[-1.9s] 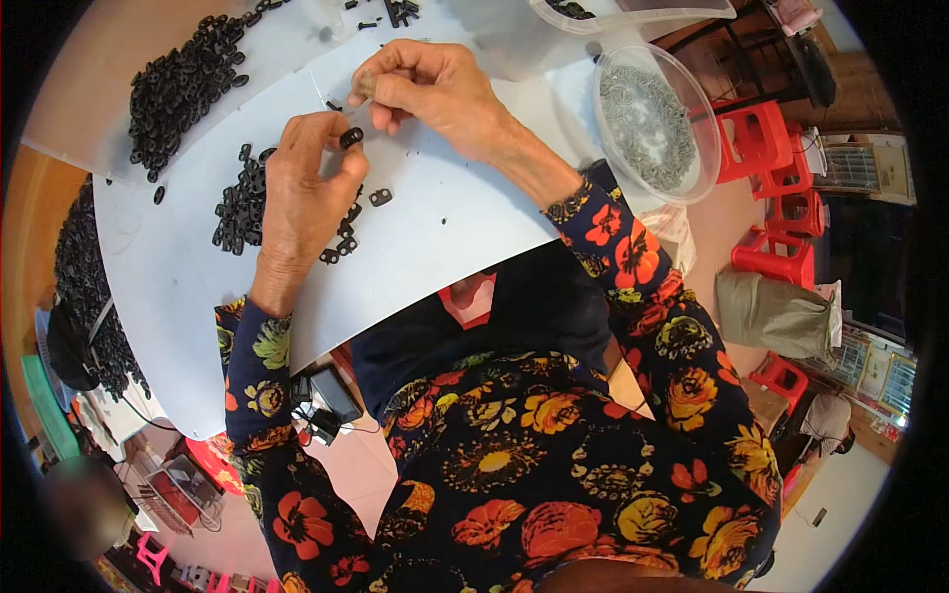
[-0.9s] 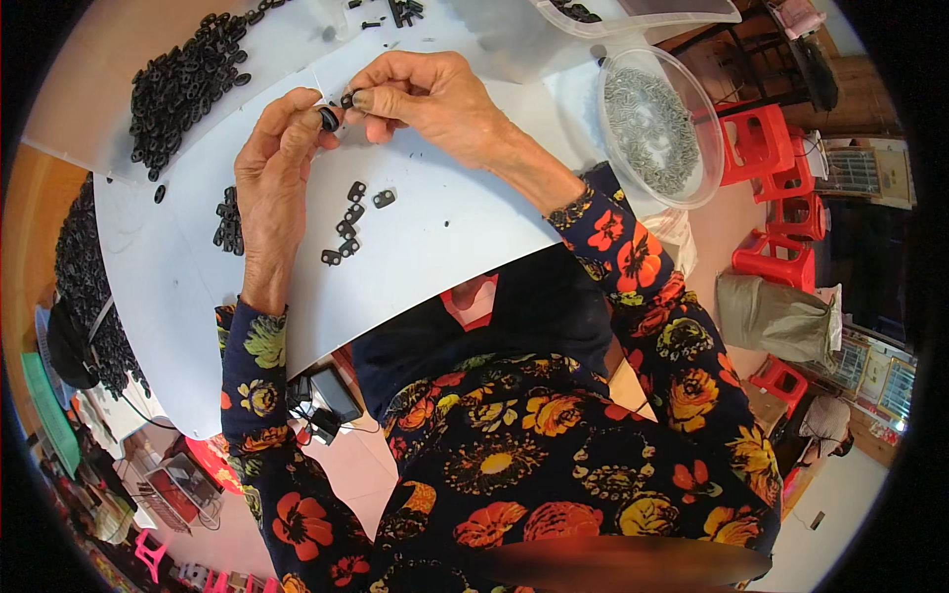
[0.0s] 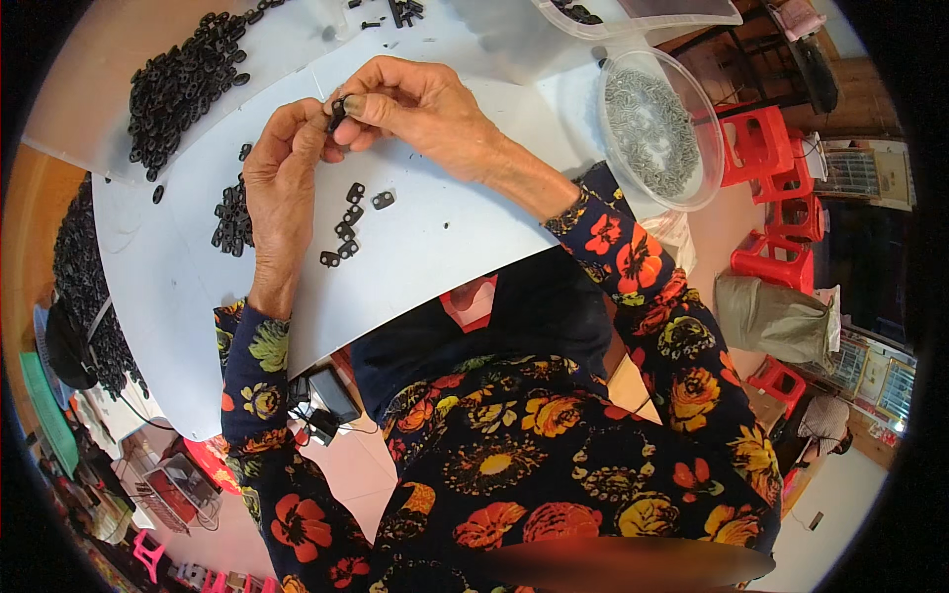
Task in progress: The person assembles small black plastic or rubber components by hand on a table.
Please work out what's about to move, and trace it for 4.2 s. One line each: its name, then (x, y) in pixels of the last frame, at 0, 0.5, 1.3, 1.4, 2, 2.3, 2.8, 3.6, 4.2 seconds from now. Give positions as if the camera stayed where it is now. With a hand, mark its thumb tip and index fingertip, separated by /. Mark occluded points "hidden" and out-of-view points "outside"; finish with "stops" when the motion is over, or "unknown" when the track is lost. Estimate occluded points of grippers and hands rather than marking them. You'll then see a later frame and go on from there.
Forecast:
black oval plastic cap: (331, 122) (333, 125) (336, 130) (337, 129) (353, 121) (351, 124) (350, 124) (368, 120) (378, 299)
black two-hole plastic plate: (338, 108) (333, 110) (344, 96) (345, 95) (348, 92) (350, 90) (354, 84) (344, 94) (364, 69)
left hand: (315, 119)/(328, 108) (330, 119)/(349, 118) (328, 136)/(342, 109) (328, 136)/(341, 110) (343, 136)/(342, 110) (345, 137)/(346, 116) (345, 140)/(347, 132) (332, 122)/(357, 125) (334, 130)/(349, 127)
right hand: (351, 102)/(338, 108) (348, 108)/(342, 111) (361, 92)/(353, 99) (361, 92)/(353, 99) (362, 88)/(352, 96) (369, 83)/(354, 93) (373, 74)/(359, 84) (358, 91)/(348, 96) (383, 61)/(371, 64)

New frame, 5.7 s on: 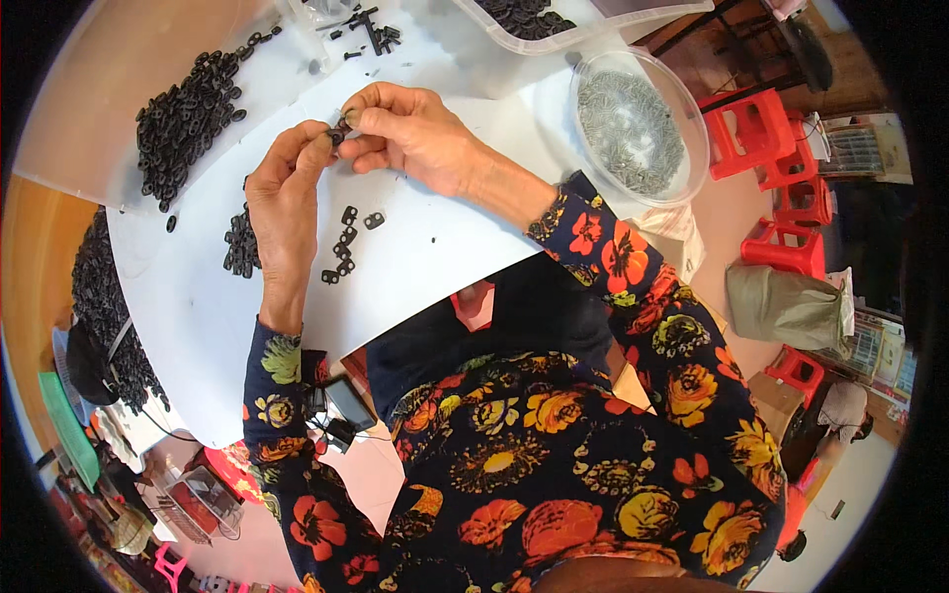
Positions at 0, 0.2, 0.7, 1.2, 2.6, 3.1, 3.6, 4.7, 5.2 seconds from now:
black oval plastic cap: (334, 136) (330, 135) (320, 135) (330, 138) (331, 139) (337, 148) (343, 150) (350, 154) (348, 170)
black two-hole plastic plate: (346, 123) (344, 119) (341, 134) (342, 145) (337, 151) (339, 151) (345, 151) (352, 155) (349, 171)
left hand: (322, 138)/(328, 129) (325, 144)/(335, 141) (306, 142)/(331, 140) (315, 139)/(332, 143) (316, 138)/(332, 158) (320, 142)/(329, 168) (325, 145)/(328, 168) (333, 146)/(343, 164) (326, 160)/(335, 181)
right hand: (356, 114)/(346, 117) (356, 112)/(348, 113) (349, 132)/(343, 123) (348, 146)/(344, 131) (338, 167)/(328, 133) (341, 177)/(338, 140) (342, 180)/(345, 140) (347, 176)/(356, 142) (346, 193)/(356, 159)

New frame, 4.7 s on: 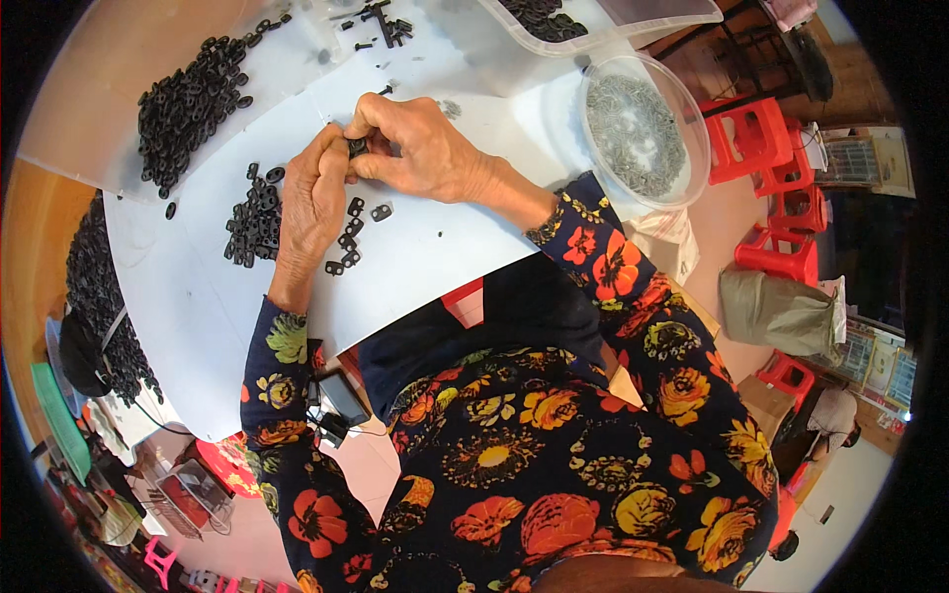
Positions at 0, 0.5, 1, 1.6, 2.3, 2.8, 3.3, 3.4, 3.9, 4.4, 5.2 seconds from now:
black oval plastic cap: (356, 147) (353, 163) (350, 167) (309, 150) hidden hidden hidden hidden hidden hidden hidden
black two-hole plastic plate: (357, 148) (355, 164) (350, 169) (309, 152) hidden hidden hidden hidden hidden hidden hidden
black two-hole plastic plate: (381, 212) (381, 212) (381, 212) (381, 212) (381, 212) (381, 212) (381, 212) (398, 205) (380, 149) (366, 146) (359, 147)
left hand: (339, 139)/(348, 157) (331, 152)/(339, 174) (330, 160)/(341, 179) (317, 140)/(337, 168) (249, 116)/(285, 149) (283, 112)/(304, 149) (391, 219)/(382, 197) (384, 216)/(380, 200) (369, 164)/(368, 151) (362, 160)/(368, 146) (351, 155)/(366, 148)
right hand: (352, 169)/(363, 136) (351, 186)/(362, 152) (348, 186)/(355, 158) (330, 149)/(333, 127) (383, 107)/(382, 100) (363, 133)/(366, 127) (409, 153)/(405, 140) (414, 163)/(412, 152) (395, 163)/(384, 144) (381, 151)/(374, 143) (382, 141)/(368, 130)

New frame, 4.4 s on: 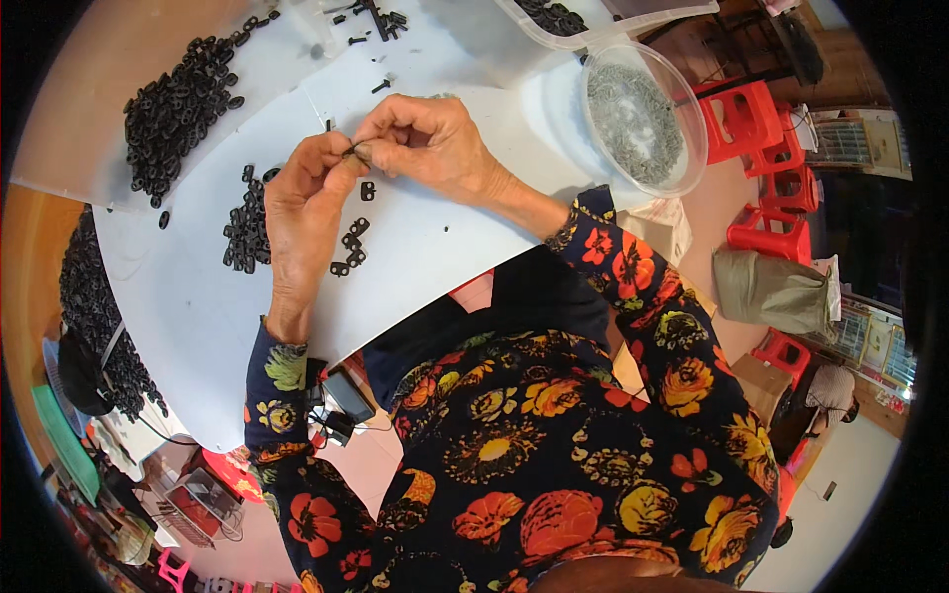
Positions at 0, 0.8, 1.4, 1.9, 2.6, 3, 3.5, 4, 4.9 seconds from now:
black two-hole plastic plate: (353, 150) (347, 151) (349, 153) (354, 158) (352, 157) (348, 162) (346, 168) (352, 156) (367, 128)
black oval plastic cap: (271, 175) (271, 175) (271, 175) (271, 175) (271, 175) (271, 175) (271, 175) (268, 178) (354, 151)
small silver metal pin: hidden (359, 149) (356, 147) hidden hidden hidden (366, 150) (363, 145) (371, 123)
left hand: (349, 161)/(355, 146) (339, 157)/(353, 148) (348, 160)/(355, 155) (354, 159)/(367, 152) (346, 162)/(358, 156) (337, 153)/(359, 155) (340, 157)/(358, 167) (259, 192)/(259, 175) (344, 170)/(352, 160)
right hand: (368, 151)/(361, 144) (369, 141)/(354, 131) (372, 148)/(354, 131) (362, 147)/(370, 153) (361, 147)/(376, 154) (365, 172)/(347, 152) (370, 163)/(376, 154) (371, 155)/(360, 152) (379, 131)/(362, 128)

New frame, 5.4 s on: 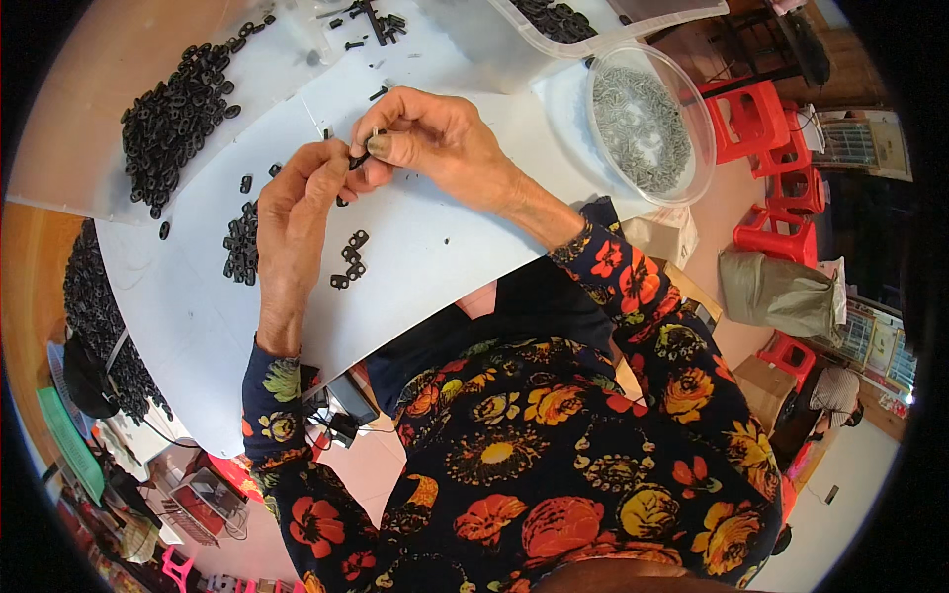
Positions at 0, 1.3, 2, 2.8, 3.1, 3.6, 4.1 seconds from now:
black two-hole plastic plate: (372, 144) (353, 166) (354, 168) (365, 175) (352, 137) hidden hidden
black oval plastic cap: (357, 160) (348, 155) (353, 163) (363, 173) (352, 133) hidden hidden
left hand: (342, 162)/(354, 160) (337, 165)/(345, 168) (333, 160)/(344, 185) (347, 175)/(348, 182) (353, 188)/(363, 195) (389, 224)/(382, 225) (388, 208)/(379, 214)
right hand: (374, 144)/(362, 143) (368, 168)/(348, 143) (360, 194)/(346, 151) (365, 196)/(365, 165) (355, 165)/(357, 119) (321, 154)/(310, 138) (294, 163)/(290, 153)

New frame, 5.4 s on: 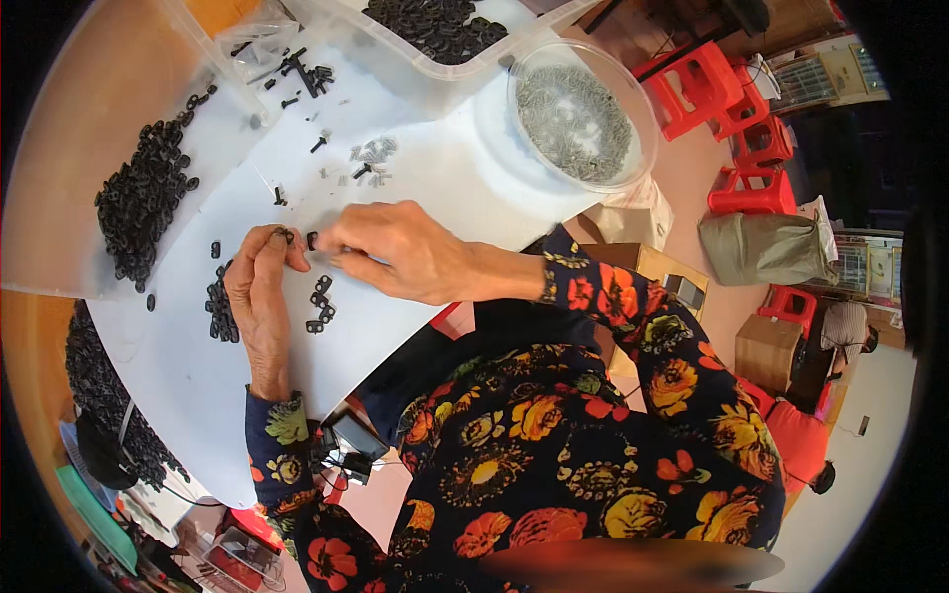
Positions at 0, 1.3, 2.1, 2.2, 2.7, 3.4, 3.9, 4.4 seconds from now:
right hand: (344, 260)/(330, 247) (300, 178)/(295, 172) (298, 213)/(284, 200) (297, 211)/(283, 199) (299, 214)/(285, 201) (295, 223)/(279, 208) (294, 219)/(299, 222) (286, 217)/(297, 217)

